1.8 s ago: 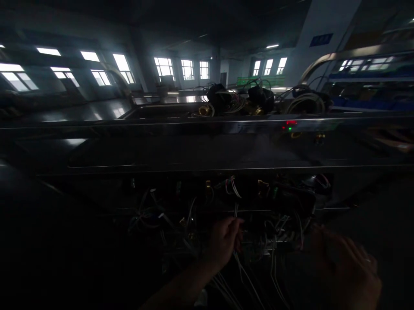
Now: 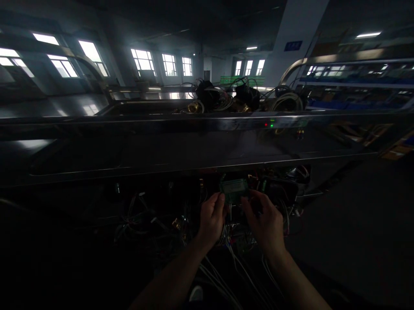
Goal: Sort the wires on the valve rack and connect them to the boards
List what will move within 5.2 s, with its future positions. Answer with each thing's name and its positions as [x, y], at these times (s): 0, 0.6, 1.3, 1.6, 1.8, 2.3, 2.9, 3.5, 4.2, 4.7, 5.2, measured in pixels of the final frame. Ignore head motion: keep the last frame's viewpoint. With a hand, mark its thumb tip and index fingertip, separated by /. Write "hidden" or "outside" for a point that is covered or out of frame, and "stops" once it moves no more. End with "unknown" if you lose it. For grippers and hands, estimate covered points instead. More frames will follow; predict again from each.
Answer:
green circuit board with wires: [234, 190] [234, 191] [233, 191] [233, 191] [233, 191] [233, 190] [234, 190] [222, 192] hidden hidden hidden
green circuit board with wires: hidden hidden hidden hidden hidden hidden hidden hidden hidden [179, 238] [176, 213]
left hand: [226, 193]/[228, 203] [227, 193]/[228, 203] [227, 194]/[228, 203] [226, 193]/[228, 203] [225, 193]/[228, 202] [226, 193]/[228, 203] [226, 194]/[227, 202] [192, 221]/[199, 227] [142, 230]/[150, 233] [171, 251]/[182, 239] [163, 206]/[167, 219]
right hand: [244, 197]/[247, 192] [243, 198]/[248, 193] [243, 198]/[247, 193] [244, 198]/[248, 193] [243, 198]/[248, 192] [243, 197]/[247, 192] [241, 198]/[247, 192] [233, 198]/[236, 189] [178, 197]/[170, 194] [195, 236]/[180, 233] [194, 213]/[193, 196]

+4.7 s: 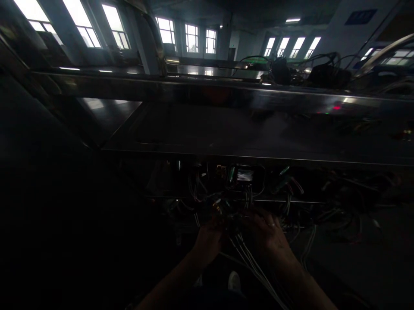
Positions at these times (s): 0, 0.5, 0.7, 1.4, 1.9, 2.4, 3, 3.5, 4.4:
green circuit board with wires: [234, 224] [243, 198] [242, 190] [236, 194] stops
left hand: [222, 233]/[232, 224] [246, 194]/[243, 207] [249, 182]/[247, 194] [247, 184]/[247, 194] [247, 185]/[246, 196] [247, 186]/[245, 196] stops
right hand: [257, 226]/[241, 220] [277, 207]/[270, 188] [271, 202]/[268, 187] [270, 203]/[264, 194] [268, 204]/[264, 195] [268, 206]/[263, 195] [266, 207]/[263, 196] stops

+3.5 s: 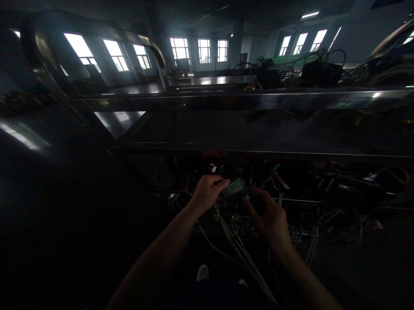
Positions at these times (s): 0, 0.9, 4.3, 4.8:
green circuit board with wires: [234, 193] [233, 192] [231, 226] [231, 226]

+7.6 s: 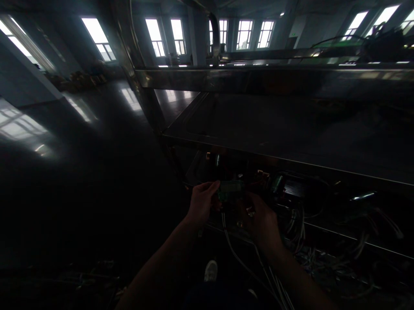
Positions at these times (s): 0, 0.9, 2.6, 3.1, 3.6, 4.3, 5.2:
left hand: [222, 180]/[221, 189] [222, 179]/[221, 191] [286, 239]/[315, 232] unknown
right hand: [241, 199]/[241, 193] [241, 199]/[241, 193] [324, 286]/[327, 266] outside outside outside outside

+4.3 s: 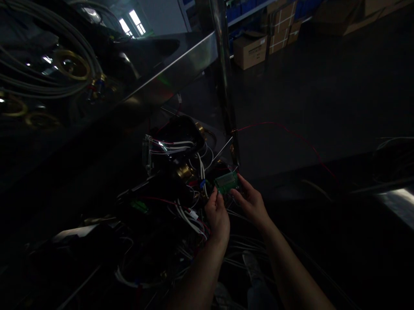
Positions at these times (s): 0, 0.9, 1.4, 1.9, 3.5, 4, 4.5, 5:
green circuit board with wires: [227, 183] [225, 183] [225, 183] [225, 184] [219, 187] stops
green circuit board with wires: hidden hidden hidden hidden hidden [217, 250] [219, 251] [197, 264]
left hand: [219, 193]/[217, 184] [220, 196]/[218, 185] [220, 196]/[218, 184] [220, 197]/[220, 184] [212, 292]/[226, 297] [211, 255]/[207, 234] [209, 248]/[213, 236] [182, 264]/[191, 257]
right hand: [232, 189]/[235, 172] [232, 188]/[234, 172] [232, 188]/[234, 173] [232, 188]/[234, 172] [234, 190]/[241, 172] [223, 256]/[218, 251] [228, 250]/[209, 236] [207, 250]/[194, 238]

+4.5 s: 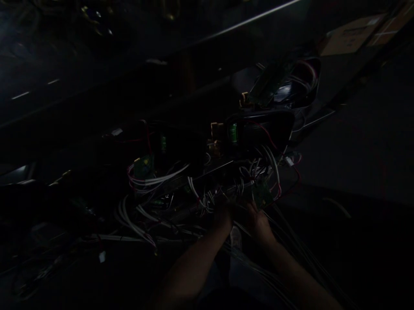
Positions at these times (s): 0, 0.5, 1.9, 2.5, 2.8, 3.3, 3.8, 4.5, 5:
green circuit board with wires: [240, 213] [235, 210] [227, 200] stops
left hand: [230, 207]/[235, 201] [226, 204]/[231, 204] [229, 178]/[231, 184] stops
right hand: [251, 215]/[238, 198] [245, 205]/[236, 191] [235, 198]/[238, 193] [235, 199]/[238, 193] [235, 199]/[237, 193] [235, 198]/[237, 193] [234, 199]/[237, 193] [234, 199]/[237, 193] [233, 202]/[237, 191]

